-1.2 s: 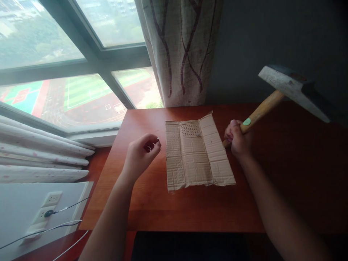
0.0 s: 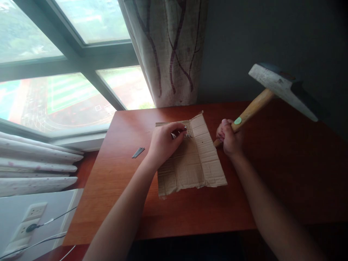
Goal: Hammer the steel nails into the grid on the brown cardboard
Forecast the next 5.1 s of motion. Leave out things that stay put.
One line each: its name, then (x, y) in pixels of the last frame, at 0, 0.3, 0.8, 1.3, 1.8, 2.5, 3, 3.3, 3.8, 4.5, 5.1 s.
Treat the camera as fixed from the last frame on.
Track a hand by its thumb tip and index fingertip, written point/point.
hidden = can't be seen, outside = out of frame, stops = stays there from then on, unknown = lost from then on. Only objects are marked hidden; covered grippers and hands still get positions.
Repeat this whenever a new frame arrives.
wooden-handled hammer: (259, 102) (261, 101) (260, 101) (259, 102) (231, 91) (213, 122) (210, 124) (211, 121) (215, 122) (212, 125) (212, 124)
left hand: (183, 132)/(185, 132) (183, 132)/(184, 133) (183, 133)/(185, 133) (183, 134)/(186, 133) (183, 134)/(185, 134) (183, 133)/(187, 133) (183, 133)/(187, 133) (183, 133)/(187, 133) (179, 139)/(183, 133) (182, 155)/(188, 148) (182, 155)/(187, 148)
right hand: (223, 120)/(225, 136) (224, 119)/(226, 136) (224, 119)/(226, 136) (224, 119)/(226, 136) (226, 122)/(226, 130) (236, 136)/(259, 145) (232, 138)/(254, 148) (233, 140)/(253, 149) (238, 141)/(259, 151) (233, 143)/(256, 152) (231, 144)/(255, 153)

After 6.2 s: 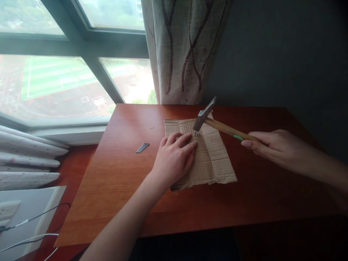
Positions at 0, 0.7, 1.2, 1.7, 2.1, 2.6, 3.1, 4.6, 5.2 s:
wooden-handled hammer: (220, 126) (217, 129) (217, 129) (255, 99) (253, 99) (265, 114) (265, 113) (267, 113) (268, 112)
steel nail: hidden hidden hidden hidden hidden hidden (145, 146) (180, 126) (193, 129)
left hand: (193, 151)/(197, 145) (193, 151)/(198, 145) (193, 151)/(197, 145) (192, 150)/(197, 142) (161, 128)/(156, 124) (147, 141)/(146, 143) (146, 148)/(144, 151) (179, 128)/(178, 127) (190, 130)/(191, 130)
right hand: (239, 144)/(255, 154) (236, 145)/(250, 153) (238, 147)/(250, 154) (238, 122)/(245, 134) (230, 120)/(230, 134) (232, 127)/(232, 142) (232, 127)/(233, 141) stops

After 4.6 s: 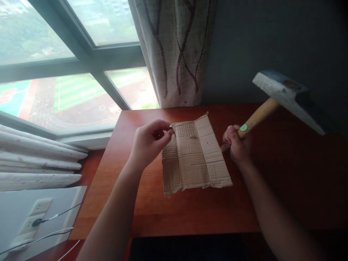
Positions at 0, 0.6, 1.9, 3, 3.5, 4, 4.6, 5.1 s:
steel nail: (172, 130) (186, 132) (189, 131) stops
left hand: (171, 132)/(170, 131) (184, 133)/(185, 133) (186, 134)/(188, 132) stops

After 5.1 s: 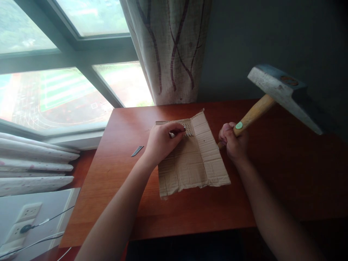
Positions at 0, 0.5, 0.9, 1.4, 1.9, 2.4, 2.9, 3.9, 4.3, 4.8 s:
wooden-handled hammer: (261, 107) (228, 103) (216, 120) (210, 124) (211, 124) (215, 123) (215, 126) (208, 127) stops
left hand: (181, 133)/(184, 132) (183, 134)/(184, 133) (182, 133)/(185, 134) (181, 134)/(185, 135) (182, 135)/(185, 136) (183, 150)/(186, 145) (183, 153)/(188, 147) stops
right hand: (225, 124)/(229, 139) (226, 128)/(233, 136) (236, 139)/(250, 143) (232, 140)/(251, 144) (231, 141)/(249, 146) (235, 141)/(254, 146) (235, 145)/(254, 151) (227, 144)/(244, 149) (226, 144)/(240, 148) (227, 145)/(240, 148)

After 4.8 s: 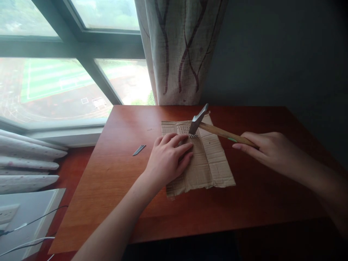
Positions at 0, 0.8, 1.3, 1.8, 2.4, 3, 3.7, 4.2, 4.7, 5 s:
wooden-handled hammer: (215, 130) (221, 112) (220, 111) (223, 112) (279, 111) (280, 115) (277, 115) (267, 112) (266, 113) (265, 114)
steel nail: hidden hidden hidden hidden hidden (142, 148) (145, 150) (158, 136) (188, 132) (189, 133)
left hand: (190, 153)/(193, 147) (161, 128)/(155, 127) (169, 134)/(164, 124) (165, 131)/(160, 124) (142, 145)/(142, 147) (142, 149)/(141, 150) (146, 150)/(144, 152) (161, 135)/(157, 132) (188, 133)/(186, 132) (188, 133)/(188, 133)
right hand: (233, 147)/(244, 150) (219, 141)/(228, 146) (216, 142)/(225, 147) (225, 137)/(228, 148) (240, 122)/(238, 138) (242, 125)/(239, 142) (241, 125)/(239, 141) (236, 126)/(235, 142) stops

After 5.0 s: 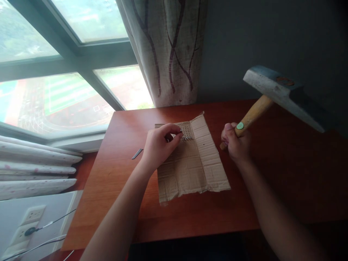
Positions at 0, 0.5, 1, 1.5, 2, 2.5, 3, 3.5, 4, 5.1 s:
wooden-handled hammer: (259, 108) (261, 107) (261, 107) (260, 107) (258, 108) (256, 108) (255, 109) (254, 109) (247, 108) (207, 120)

